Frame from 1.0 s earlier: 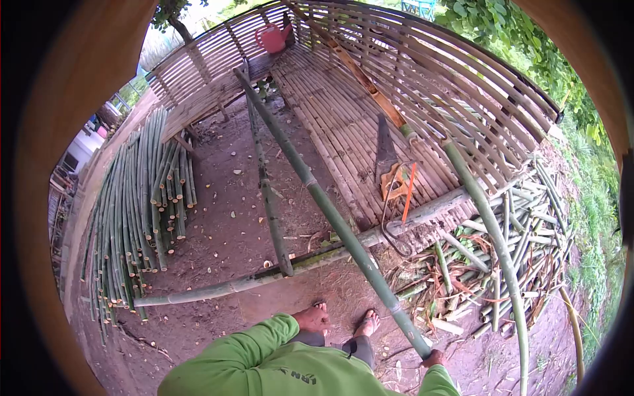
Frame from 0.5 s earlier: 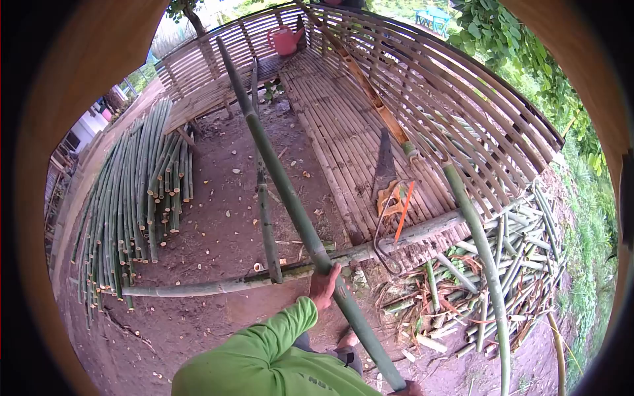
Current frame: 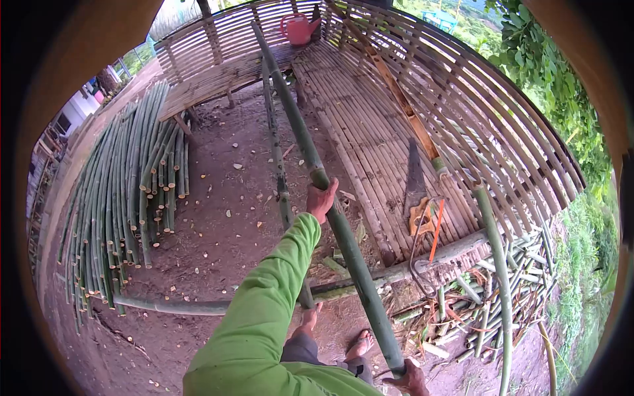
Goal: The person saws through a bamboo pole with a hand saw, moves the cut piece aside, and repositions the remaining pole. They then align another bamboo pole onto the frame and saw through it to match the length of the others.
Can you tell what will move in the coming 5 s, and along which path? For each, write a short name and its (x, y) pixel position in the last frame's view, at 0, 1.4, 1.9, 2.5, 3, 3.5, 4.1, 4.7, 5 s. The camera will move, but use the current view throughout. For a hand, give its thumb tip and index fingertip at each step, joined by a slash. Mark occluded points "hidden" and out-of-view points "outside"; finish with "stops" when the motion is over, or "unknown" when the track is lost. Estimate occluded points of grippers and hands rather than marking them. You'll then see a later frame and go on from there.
long green bamboo pole: (339, 226) (314, 225) (308, 219) (325, 277) (325, 288) (334, 301) (321, 283) stops
metal bow saw with orange blade: (426, 243) (426, 243) (426, 243) (426, 243) (426, 243) (400, 235) (323, 303) (311, 309) (321, 308)
left hand: (336, 182)/(325, 189) (308, 242)/(310, 247) (321, 229)/(298, 232) (323, 232)/(299, 229) (413, 274)/(408, 284) (389, 243)/(386, 249) (271, 319)/(263, 316) (263, 321)/(259, 318) (266, 325)/(263, 322)
right hand: (384, 381)/(401, 368) (333, 321)/(349, 324) (327, 301)/(341, 307) (348, 372)/(357, 368) (353, 372)/(359, 366) (352, 368)/(361, 360) (339, 372)/(349, 363) stops

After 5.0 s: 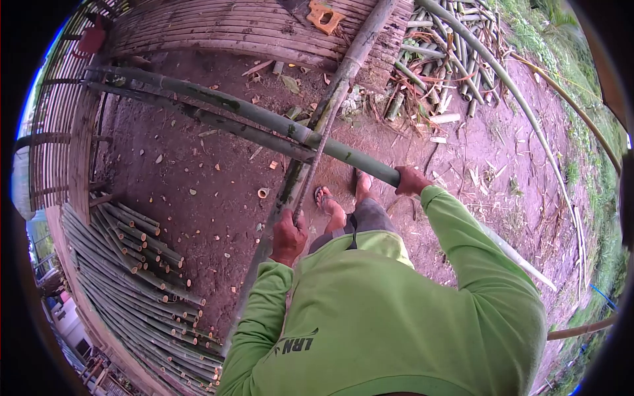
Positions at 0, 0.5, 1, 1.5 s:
long green bamboo pole: (305, 137) (312, 144) (321, 154) (325, 159)
metal bow saw with orange blade: (321, 148) (329, 145) (358, 159) (354, 195)
left hand: (299, 215)/(295, 216) (311, 190)/(304, 192) (343, 201)/(335, 203) (341, 248)/(333, 246)
right hand: (398, 193)/(396, 178) (399, 204)/(399, 191) (357, 184)/(360, 173) (359, 178)/(357, 172)

